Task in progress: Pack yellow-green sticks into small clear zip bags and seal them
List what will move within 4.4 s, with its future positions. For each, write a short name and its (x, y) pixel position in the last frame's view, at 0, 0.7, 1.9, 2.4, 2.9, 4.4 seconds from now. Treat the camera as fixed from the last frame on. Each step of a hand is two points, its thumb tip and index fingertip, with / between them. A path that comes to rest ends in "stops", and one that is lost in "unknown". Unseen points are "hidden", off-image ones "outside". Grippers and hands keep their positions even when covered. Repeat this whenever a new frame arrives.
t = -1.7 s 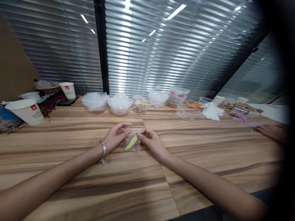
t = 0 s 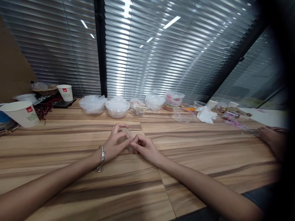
yellow-green stick: (129, 138) (132, 143) (127, 139) (129, 136) (128, 133) (130, 132)
left hand: (131, 139)/(130, 143) (128, 138)/(128, 142) (135, 142)/(134, 127) (136, 143)/(132, 124) (132, 137)/(129, 123) (128, 130)/(127, 126)
right hand: (132, 144)/(135, 148) (136, 137)/(138, 143) (135, 141)/(130, 138) (137, 139)/(132, 133) (135, 139)/(130, 130) (140, 133)/(135, 132)

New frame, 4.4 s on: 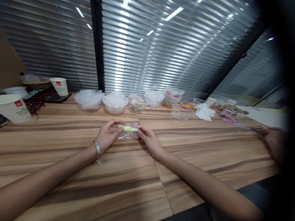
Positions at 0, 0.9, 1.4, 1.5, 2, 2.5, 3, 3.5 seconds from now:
right hand: (138, 130)/(133, 129) (140, 127)/(139, 134) (139, 129)/(135, 131) (142, 127)/(138, 130) (139, 129)/(136, 127) (135, 134)/(135, 132) (134, 135)/(133, 131) (134, 136)/(130, 136)

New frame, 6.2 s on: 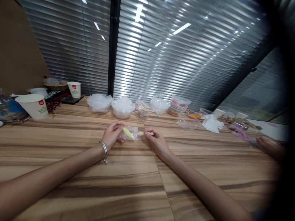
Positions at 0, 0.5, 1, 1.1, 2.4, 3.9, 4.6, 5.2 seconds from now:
small clear zip bag: (129, 133) (128, 134) (133, 133) (132, 134) (131, 136) (133, 138) (134, 138) (135, 140)
yellow-green stick: (129, 133) (128, 134) (132, 133) (132, 134) (131, 136) (132, 137) (133, 137) (133, 140)
pale pink stick: (144, 133) (144, 133) (143, 131) (141, 133) (139, 134) (138, 134) (139, 135) (137, 136)
left hand: (125, 126)/(124, 125) (124, 126)/(123, 125) (135, 138)/(133, 126) (135, 139)/(133, 127) (132, 135)/(134, 129) (136, 139)/(136, 129) (136, 140)/(137, 130) (136, 143)/(138, 132)
right hand: (147, 133)/(146, 133) (148, 133)/(149, 131) (149, 133)/(148, 130) (148, 133)/(147, 132) (145, 135)/(147, 136) (147, 135)/(148, 135) (148, 135)/(150, 135) (143, 140)/(143, 135)

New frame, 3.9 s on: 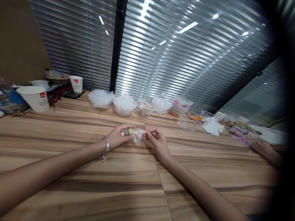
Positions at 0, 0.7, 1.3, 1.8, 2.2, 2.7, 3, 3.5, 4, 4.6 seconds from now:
small clear zip bag: (134, 136) (134, 136) (135, 138) (135, 139) (137, 137) (139, 137) (138, 137) (139, 138) stops
yellow-green stick: (133, 135) (134, 135) (133, 138) (133, 138) (136, 136) (138, 136) (137, 136) (138, 137) stops
pale pink stick: (139, 132) (140, 133) (137, 134) (136, 136) (137, 135) (139, 135) (138, 135) (138, 136) stops
right hand: (148, 133)/(149, 133) (149, 134)/(151, 134) (143, 139)/(144, 134) (142, 139)/(142, 141) (145, 137)/(142, 134) (148, 137)/(145, 137) (147, 137)/(142, 131) (147, 137)/(144, 134) (148, 136)/(143, 132) (147, 138)/(142, 133)

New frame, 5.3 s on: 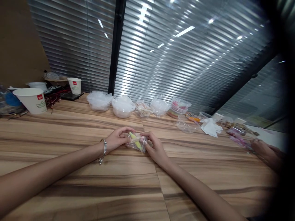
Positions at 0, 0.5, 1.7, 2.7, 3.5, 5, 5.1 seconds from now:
small clear zip bag: (137, 142) (136, 141) (136, 140) (135, 140) (133, 153) (137, 151) (137, 152)
yellow-green stick: (136, 141) (135, 141) (133, 139) (137, 141) (134, 152) (137, 152) (137, 153)
pale pink stick: (135, 141) (135, 139) (135, 138) (135, 140) (133, 155) (137, 152) (137, 153)
left hand: (134, 139)/(136, 132) (133, 138)/(135, 131) (132, 138)/(134, 127) (134, 136)/(134, 132) (136, 146)/(139, 139) (135, 140)/(137, 140) (135, 140)/(137, 140)
right hand: (144, 141)/(140, 135) (145, 140)/(139, 134) (140, 143)/(138, 134) (140, 139)/(140, 140) (138, 144)/(137, 148) (138, 149)/(135, 145) (138, 148)/(135, 146)

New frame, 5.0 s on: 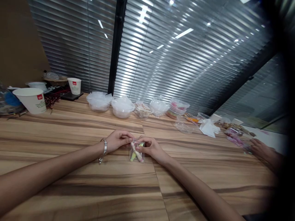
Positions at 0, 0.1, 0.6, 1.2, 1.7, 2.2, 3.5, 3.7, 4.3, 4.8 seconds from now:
small clear zip bag: (137, 151) (137, 152) (139, 150) (140, 154) (140, 150) (137, 156) (137, 149) (132, 149) (132, 151) (131, 153)
yellow-green stick: (136, 152) (136, 154) (138, 151) (139, 155) (139, 151) (137, 157) (136, 152) (132, 150) (132, 153) (130, 154)
left hand: (135, 140)/(136, 140) (135, 140)/(136, 141) (134, 146)/(136, 139) (134, 152)/(132, 148) (134, 146)/(135, 147) (133, 148)/(138, 149) (134, 145)/(132, 146) (133, 140)/(134, 137) (136, 144)/(132, 145) (134, 144)/(131, 144)
right hand: (138, 149)/(135, 145) (138, 149)/(135, 146) (138, 146)/(138, 144) (141, 139)/(139, 143) (144, 136)/(139, 139) (140, 140)/(137, 143) (140, 141)/(138, 135) (139, 141)/(139, 138) (137, 143)/(138, 140) (138, 142)/(137, 142)

